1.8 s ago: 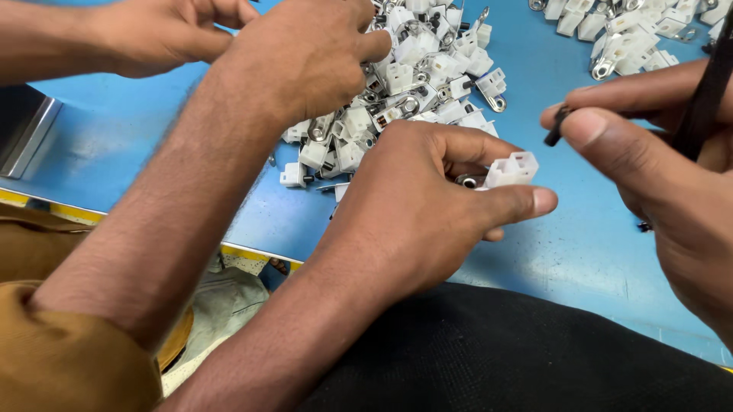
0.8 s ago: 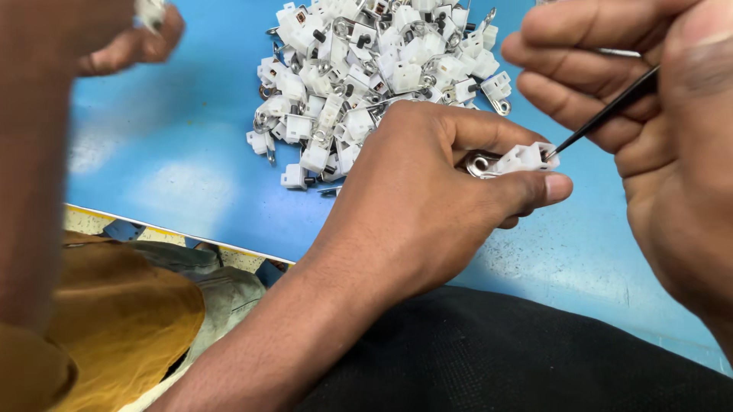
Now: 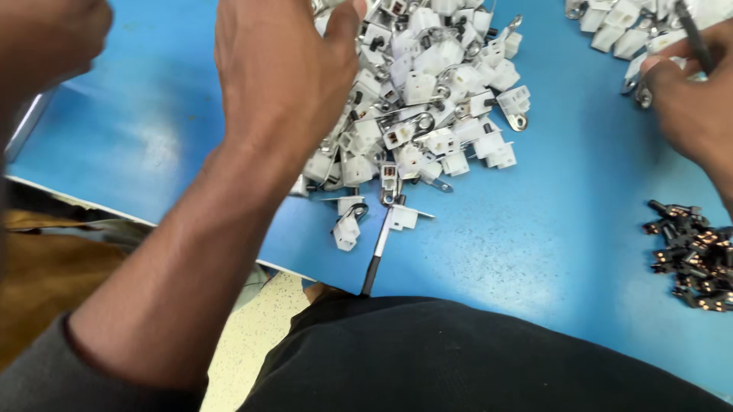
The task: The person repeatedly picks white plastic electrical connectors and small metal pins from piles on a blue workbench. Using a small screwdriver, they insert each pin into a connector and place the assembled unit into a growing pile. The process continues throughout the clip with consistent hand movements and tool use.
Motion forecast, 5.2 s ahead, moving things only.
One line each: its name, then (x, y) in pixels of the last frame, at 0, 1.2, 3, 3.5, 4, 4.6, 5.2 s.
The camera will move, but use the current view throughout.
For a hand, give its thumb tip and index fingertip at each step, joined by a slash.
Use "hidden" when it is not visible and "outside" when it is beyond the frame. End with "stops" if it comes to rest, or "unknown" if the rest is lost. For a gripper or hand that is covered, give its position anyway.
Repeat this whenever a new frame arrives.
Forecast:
dark metal tweezers: (694, 37) (730, 170) (655, 106) (702, 167) outside (681, 158) (685, 183)
white connector with metal tab: (647, 76) (539, 230) (450, 104) hidden hidden hidden hidden
white connector with metal tab: hidden hidden (632, 271) (640, 255) (648, 240) (546, 224) (572, 224)
right hand: (651, 56)/(668, 63) (649, 192)/(645, 188) (708, 48)/(691, 40) unknown

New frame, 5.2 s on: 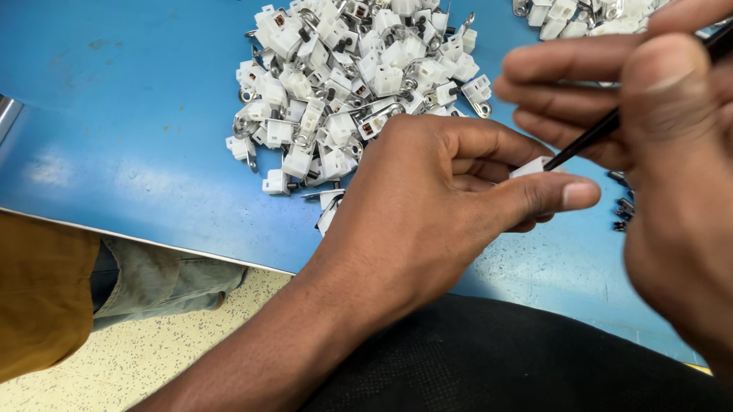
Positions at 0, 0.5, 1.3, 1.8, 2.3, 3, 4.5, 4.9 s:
dark metal tweezers: (619, 118) (635, 149) (646, 169) (663, 116) (550, 184) (556, 136) (643, 130) (640, 66)
white connector with metal tab: (531, 169) (373, 68) hidden hidden hidden hidden hidden hidden
white connector with metal tab: hidden hidden (461, 201) (493, 202) (478, 196) (480, 213) (474, 125) hidden
left hand: (579, 204)/(542, 184) (390, 98)/(387, 63) (519, 204)/(498, 212) (521, 228)/(498, 206) (509, 230)/(477, 214) (514, 247)/(488, 219) (517, 140)/(485, 123) (417, 48)/(391, 10)
right hand: (655, 57)/(594, 24) (610, 59)/(616, 64) (595, 194)/(600, 182) (596, 153)/(600, 136) (508, 202)/(495, 184) (496, 196)/(511, 178) (662, 69)/(636, 79) (587, 86)/(604, 78)

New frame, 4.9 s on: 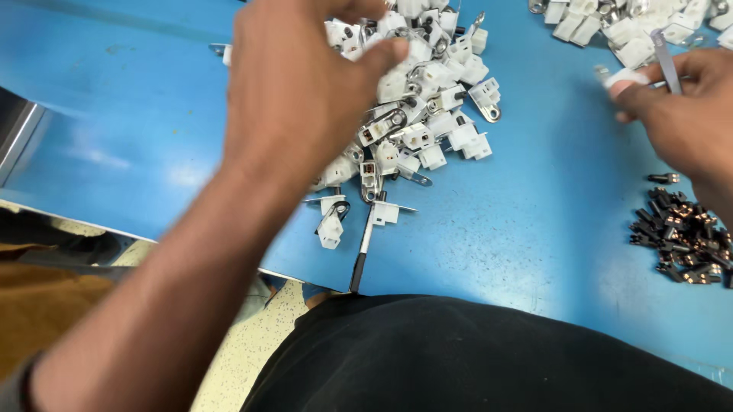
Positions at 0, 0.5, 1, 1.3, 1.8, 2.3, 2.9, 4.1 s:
dark metal tweezers: (668, 66) outside (722, 113) (727, 126) (677, 138) (621, 128) (651, 9) (701, 132)
white connector with metal tab: (622, 80) (502, 209) (505, 197) (520, 172) (506, 169) (527, 174) (328, 47) hidden
small black pin with copper contact: (662, 179) (662, 179) (629, 149) (568, 138) (523, 170) hidden hidden hidden
left hand: (416, 53)/(389, 13) (527, 236)/(508, 215) (530, 232)/(505, 202) (544, 205)/(517, 177) (534, 202)/(509, 169) (560, 198)/(527, 179) (354, 73)/(342, 34) (531, 243)/(511, 208)
right hand: (607, 88)/(627, 79) (661, 168)/(683, 183) (644, 147)/(649, 139) (595, 143)/(588, 122) (650, 118)/(616, 87) (687, 63)/(543, 74) (593, 20)/(615, 40) (673, 154)/(665, 144)

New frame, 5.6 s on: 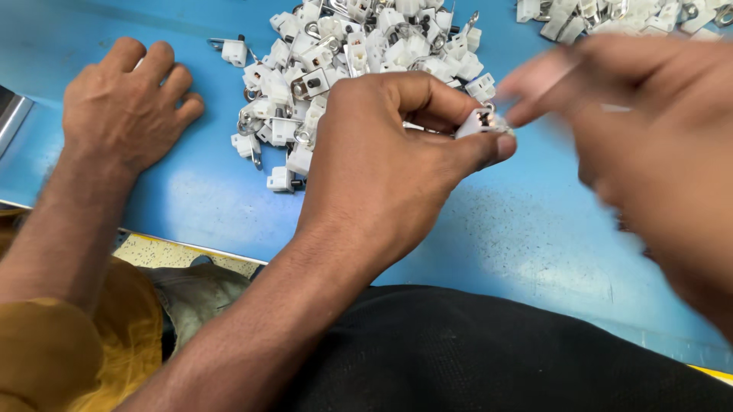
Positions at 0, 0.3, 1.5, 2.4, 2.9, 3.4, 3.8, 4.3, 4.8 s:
dark metal tweezers: (596, 80) (602, 50) (685, 68) (629, 160) (654, 118) (647, 83) (595, 86) (624, 13) (584, 1)
white connector with metal tab: (482, 124) (500, 129) (331, 4) hidden hidden hidden hidden hidden hidden
white connector with metal tab: hidden hidden (641, 86) (511, 189) (515, 144) (502, 144) (506, 136) (331, 28) hidden
small black pin with copper contact: (486, 118) (505, 125) hidden hidden hidden hidden hidden hidden hidden
left hand: (502, 137)/(481, 131) (523, 151)/(499, 143) (397, 8)/outside (542, 213)/(507, 193) (546, 151)/(509, 150) (530, 164)/(496, 147) (541, 156)/(508, 142) (353, 39)/(333, 2) (352, 69)/(346, 3)
right hand: (534, 36)/(528, 34) outside (619, 95)/(646, 85) (592, 178)/(595, 164) (558, 131)/(558, 121) outside/(609, 13) outside/(505, 40) (586, 14)/(580, 12) (543, 18)/(556, 16)

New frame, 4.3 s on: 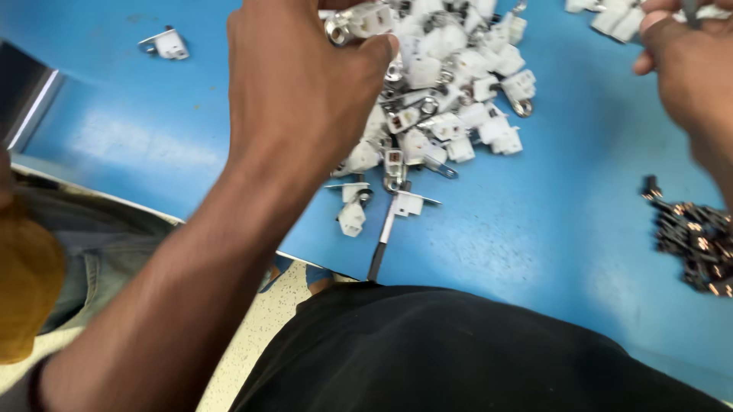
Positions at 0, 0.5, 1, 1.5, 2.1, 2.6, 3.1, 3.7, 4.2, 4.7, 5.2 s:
dark metal tweezers: (691, 11) outside (609, 166) (711, 175) (716, 136) (667, 156) (590, 142) (662, 141) (627, 150) (673, 127) (710, 108)
white connector with metal tab: hidden hidden (527, 211) (577, 263) (482, 210) (475, 186) (493, 181) (559, 173) (568, 186) (573, 162) (562, 161)
small black pin with copper contact: (651, 188) (651, 188) (649, 188) (647, 189) (585, 160) (521, 176) (549, 175) (584, 174) hidden hidden hidden
left hand: (385, 34)/outside (381, 64)/outside (559, 195)/(521, 163) (594, 291)/(551, 268) (508, 237)/(492, 206) (508, 202)/(489, 195) (548, 188)/(534, 178) (593, 193)/(574, 180) (599, 207)/(575, 194) (595, 187)/(578, 163) (570, 181)/(568, 154)
right hand: (645, 10)/(639, 7) (594, 10)/(610, 9) (560, 204)/(565, 193) (635, 195)/(642, 183) (628, 163)/(608, 156) (565, 164)/(567, 180) (567, 169)/(562, 168) (615, 66)/(590, 32) (602, 134)/(556, 86) (637, 106)/(627, 86) (613, 157)/(611, 136)

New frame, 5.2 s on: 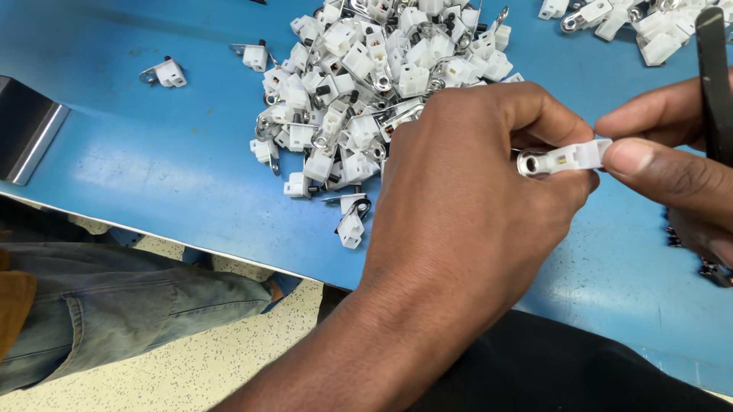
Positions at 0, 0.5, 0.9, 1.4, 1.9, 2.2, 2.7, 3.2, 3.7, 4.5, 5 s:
dark metal tweezers: (717, 97) (706, 116) (696, 141) (683, 168) (699, 168) outside outside outside (703, 136) (701, 127) (627, 130)
white connector with metal tab: (567, 158) (550, 167) (546, 170) (541, 171) (544, 172) (548, 161) (552, 159) (553, 160) (576, 177) (566, 188) (555, 157)
small black pin with copper contact: hidden (581, 164) (574, 169) (569, 169) (573, 172) (578, 158) (582, 154) (590, 158) (591, 167) (594, 182) hidden
left hand: (578, 178)/(573, 150) (545, 202)/(544, 171) (545, 198)/(540, 157) (541, 201)/(535, 175) (543, 194)/(548, 166) (543, 191)/(542, 170) (548, 188)/(547, 163) (579, 182)/(569, 148) (564, 181)/(555, 189) (589, 216)/(572, 195) (575, 174)/(555, 167)
right hand: (621, 154)/(616, 134) (589, 173)/(600, 155) (576, 176)/(584, 166) (581, 181)/(594, 156) (588, 188)/(607, 168) (604, 169)/(624, 159) (615, 149)/(624, 140) (612, 159)/(620, 146) (600, 180)/(588, 170) outside/(660, 21) (663, 75)/(603, 93)

